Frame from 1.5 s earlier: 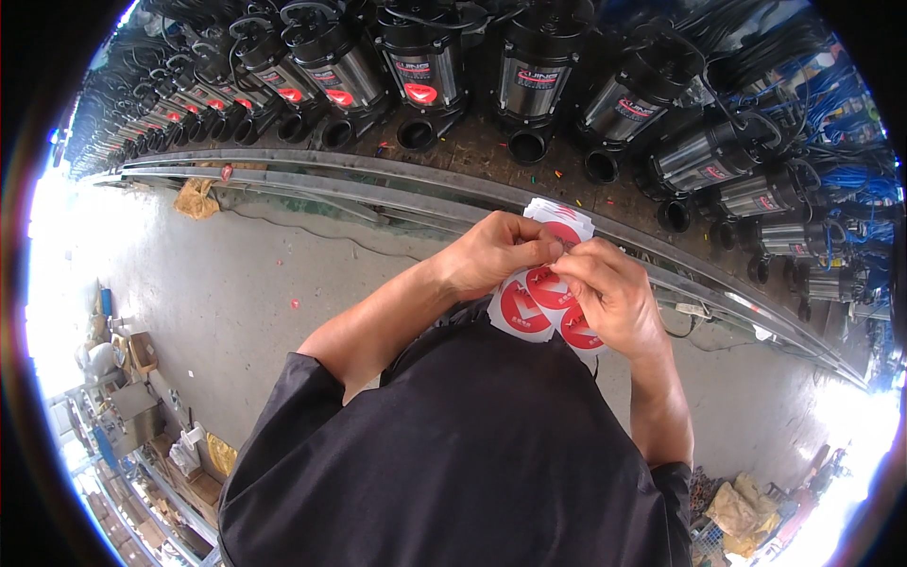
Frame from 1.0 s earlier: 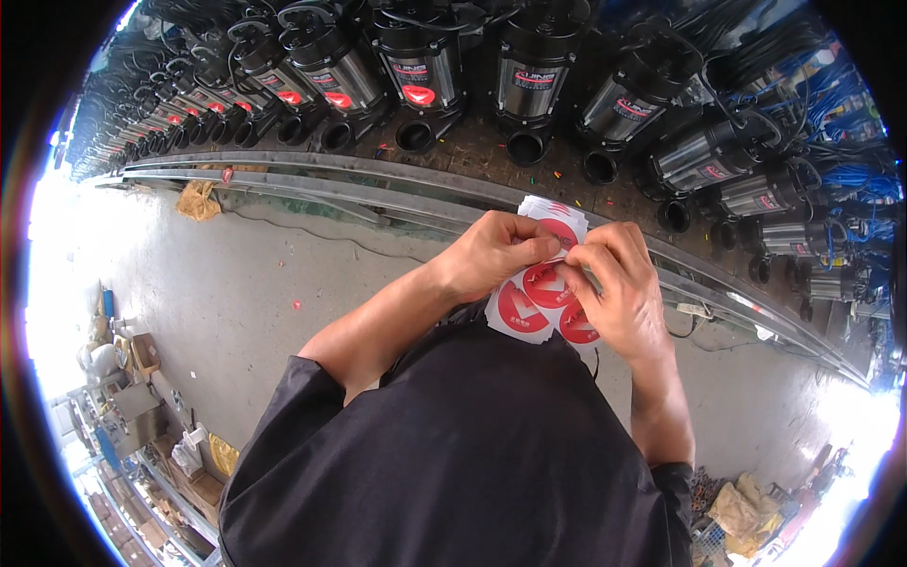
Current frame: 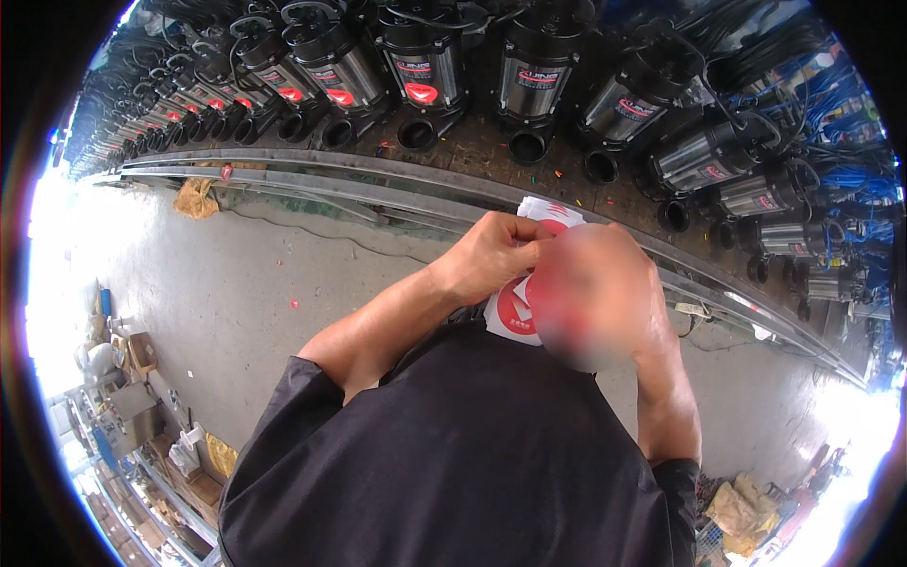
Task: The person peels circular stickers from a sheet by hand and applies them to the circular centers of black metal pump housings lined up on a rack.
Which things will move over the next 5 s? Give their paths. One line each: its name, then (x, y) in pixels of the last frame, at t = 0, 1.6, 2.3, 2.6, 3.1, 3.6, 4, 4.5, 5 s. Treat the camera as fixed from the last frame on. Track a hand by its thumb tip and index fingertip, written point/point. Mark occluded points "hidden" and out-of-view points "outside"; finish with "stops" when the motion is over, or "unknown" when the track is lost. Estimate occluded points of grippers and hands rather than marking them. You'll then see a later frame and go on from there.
stack of sticker sheets: (529, 281) (535, 279) (542, 277) (544, 278) (546, 276) (541, 266) (534, 267) (531, 287) (526, 280)
round red sticker: hidden (580, 236) (584, 227) (586, 227) (589, 228) (580, 233) (614, 235) (547, 266) (554, 238)
round red sticker: hidden hidden hidden hidden hidden hidden (587, 263) (577, 299) (571, 296)
left hand: (556, 249)/(561, 258) (558, 253)/(569, 253) (564, 260)/(562, 254) (564, 261)/(562, 255) (564, 266)/(566, 254) (565, 261)/(561, 244) (549, 240)/(547, 237) (555, 262)/(553, 248) (536, 263)/(541, 243)
right hand: (572, 272)/(579, 266) (565, 270)/(580, 246) (580, 264)/(585, 249) (585, 261)/(585, 248) (586, 259)/(587, 252) (590, 245)/(592, 243) (612, 258)/(621, 250) (571, 257)/(574, 237) (587, 238)/(587, 230)

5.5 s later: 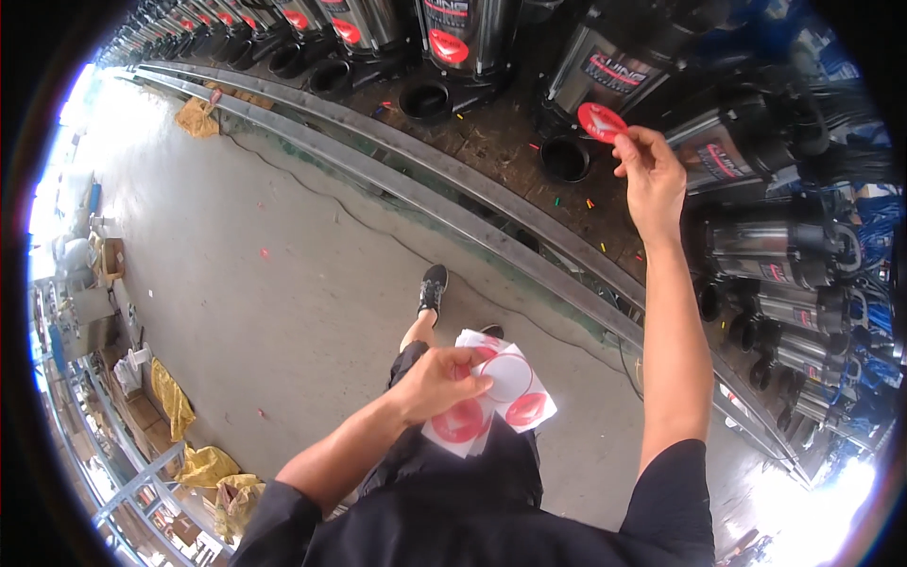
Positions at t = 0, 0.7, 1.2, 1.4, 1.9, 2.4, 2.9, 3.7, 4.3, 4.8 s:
stack of sticker sheets: (482, 394) (494, 378) (499, 376) (500, 377) (501, 377) (509, 364) (565, 422) (618, 416) (626, 362) (632, 350)
round red sticker: (602, 123) (587, 107) stops
round red sticker: (526, 410) (535, 393) (540, 390) (540, 391) (542, 391) (567, 380) (611, 441) (650, 439) (663, 384) (686, 393)
left hand: (485, 380)/(489, 369) (502, 370)/(500, 364) (508, 366)/(507, 358) (507, 367)/(505, 361) (509, 368)/(506, 362) (512, 348)/(515, 343) (581, 387)/(585, 372) (649, 404)/(649, 392) (664, 340)/(666, 336) (655, 317)/(654, 308)
right hand: (619, 139)/(619, 136) (607, 123)/(609, 117) (605, 121)/(607, 117) (604, 122)/(609, 119) (601, 117)/(615, 121) (622, 273)/(614, 268) (616, 441)/(628, 412) (662, 423)/(664, 420) (669, 373)/(674, 369) (696, 367)/(704, 371)

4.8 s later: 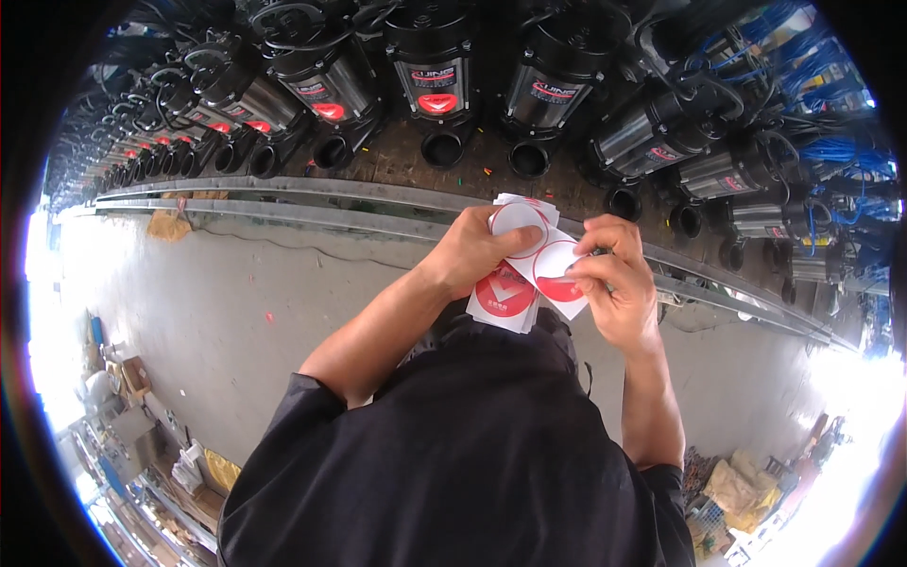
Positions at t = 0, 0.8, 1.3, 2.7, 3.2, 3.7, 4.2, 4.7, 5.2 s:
stack of sticker sheets: (519, 266) (533, 351) (542, 335) (530, 334) (525, 334) (506, 311) (525, 277) (548, 286) (591, 306)
round red sticker: (564, 282) (573, 145) (540, 122) (535, 115) stops
round red sticker: hidden hidden hidden hidden hidden hidden (528, 248) (551, 251) (599, 272)
round red sticker: hidden hidden hidden hidden hidden hidden (526, 301) (556, 306) (602, 322)
left hand: (535, 236)/(540, 229) (534, 330)/(531, 332) (546, 316)/(542, 318) (532, 315)/(529, 318) (527, 315)/(523, 315) (509, 281)/(510, 282) (517, 236)/(529, 256) (552, 276)/(551, 254) (596, 309)/(602, 297)
right hand: (579, 260)/(579, 260) (586, 146)/(593, 131) (559, 117)/(568, 104) (553, 118)/(561, 106) (560, 115)/(572, 110) (540, 217)/(544, 216) (606, 269)/(605, 272) (566, 300)/(561, 293) (601, 327)/(609, 317)

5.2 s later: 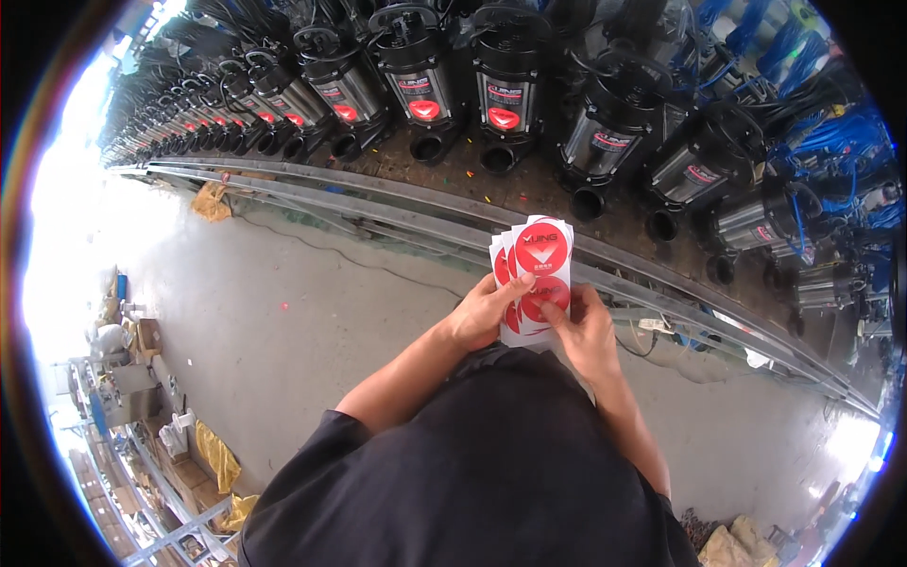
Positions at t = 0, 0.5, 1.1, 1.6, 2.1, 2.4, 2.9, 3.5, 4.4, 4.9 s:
stack of sticker sheets: (533, 281) (585, 337) (605, 364) (605, 339) (602, 335) (601, 337) (590, 343) (573, 350) (557, 355) (550, 369)
round red sticker: (541, 248) (632, 313) (640, 336) (640, 306) (637, 304) (635, 305) (626, 312) (603, 334) (620, 204) (595, 167)
round red sticker: (544, 299) (607, 353) (614, 373) (615, 350) (613, 349) (610, 352) (595, 361) (575, 359) (560, 367) (552, 380)
left hand: (530, 276)/(545, 273) (588, 329)/(577, 294) (602, 356)/(602, 350) (612, 335)/(613, 314) (606, 336)/(608, 318) (602, 341)/(605, 321) (608, 330)/(594, 327) (593, 326)/(589, 317) (565, 341)/(553, 345) (556, 357)/(545, 363)
right hand: (545, 305)/(558, 301) (612, 339)/(606, 334) (618, 364)/(644, 323) (627, 335)/(637, 316) (627, 331)/(629, 323) (629, 330)/(632, 321) (628, 326)/(632, 322) (606, 346)/(620, 319) (635, 210)/(636, 211) (611, 170)/(613, 166)

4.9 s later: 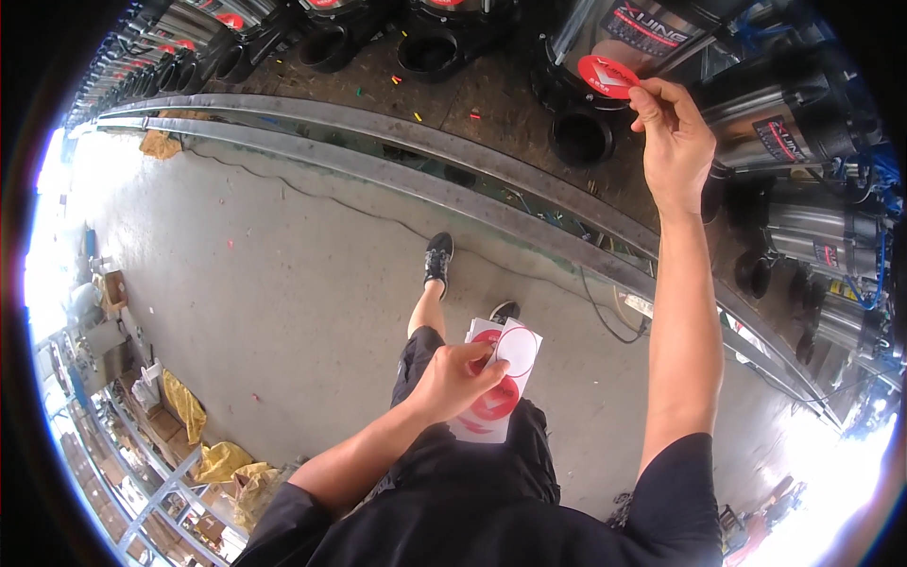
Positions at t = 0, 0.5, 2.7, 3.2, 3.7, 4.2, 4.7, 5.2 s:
stack of sticker sheets: (495, 380) (496, 374) (588, 415) (614, 457) (643, 408) (670, 348) (689, 360) (708, 423)
round red sticker: (495, 397) (497, 390) (605, 432) (618, 471) (650, 427) (675, 376) (695, 383) (747, 397)
left hand: (504, 367)/(488, 368) (507, 360)/(493, 360) (595, 375)/(589, 381) (628, 442)/(600, 446) (663, 393)/(633, 396) (690, 328)/(658, 329) (710, 339)/(680, 342) (727, 403)/(705, 396)
right hand: (633, 91)/(635, 86) (630, 91)/(635, 89) (622, 439)/(651, 417) (634, 462)/(643, 463) (664, 414)/(663, 415) (690, 361)/(694, 353) (709, 369)/(711, 368) (740, 419)/(759, 392)

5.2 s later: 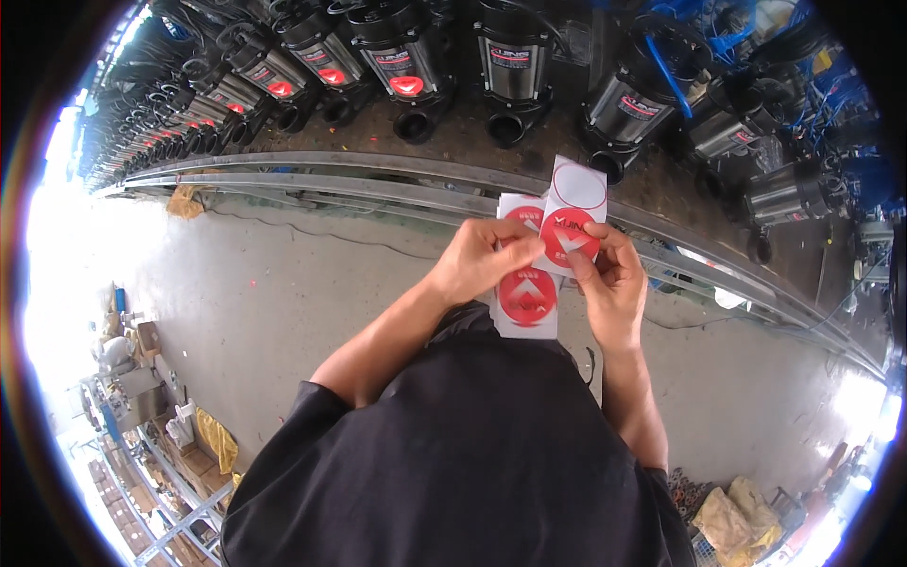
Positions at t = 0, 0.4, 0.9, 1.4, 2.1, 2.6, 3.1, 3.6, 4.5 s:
stack of sticker sheets: (533, 266) (550, 287) (532, 285) (527, 282) (523, 285) (521, 288) (517, 289) (506, 277) (507, 270)
round red sticker: (570, 237) (573, 247) (559, 246) (551, 237) (548, 243) (549, 246) (540, 250) (576, 258) (503, 277)
left hand: (535, 239)/(532, 251) (549, 274)/(546, 265) (542, 280)/(544, 269) (535, 270)/(537, 257) (533, 273)/(530, 263) (526, 283)/(525, 271) (521, 284)/(517, 277) (505, 256)/(488, 262) (512, 265)/(494, 265)
right hand: (570, 257)/(583, 229) (571, 282)/(587, 260) (557, 287)/(561, 274) (551, 280)/(555, 263) (543, 283)/(549, 272) (551, 282)/(551, 275) (545, 283)/(551, 280) (555, 287)/(564, 281) (530, 272)/(537, 270)

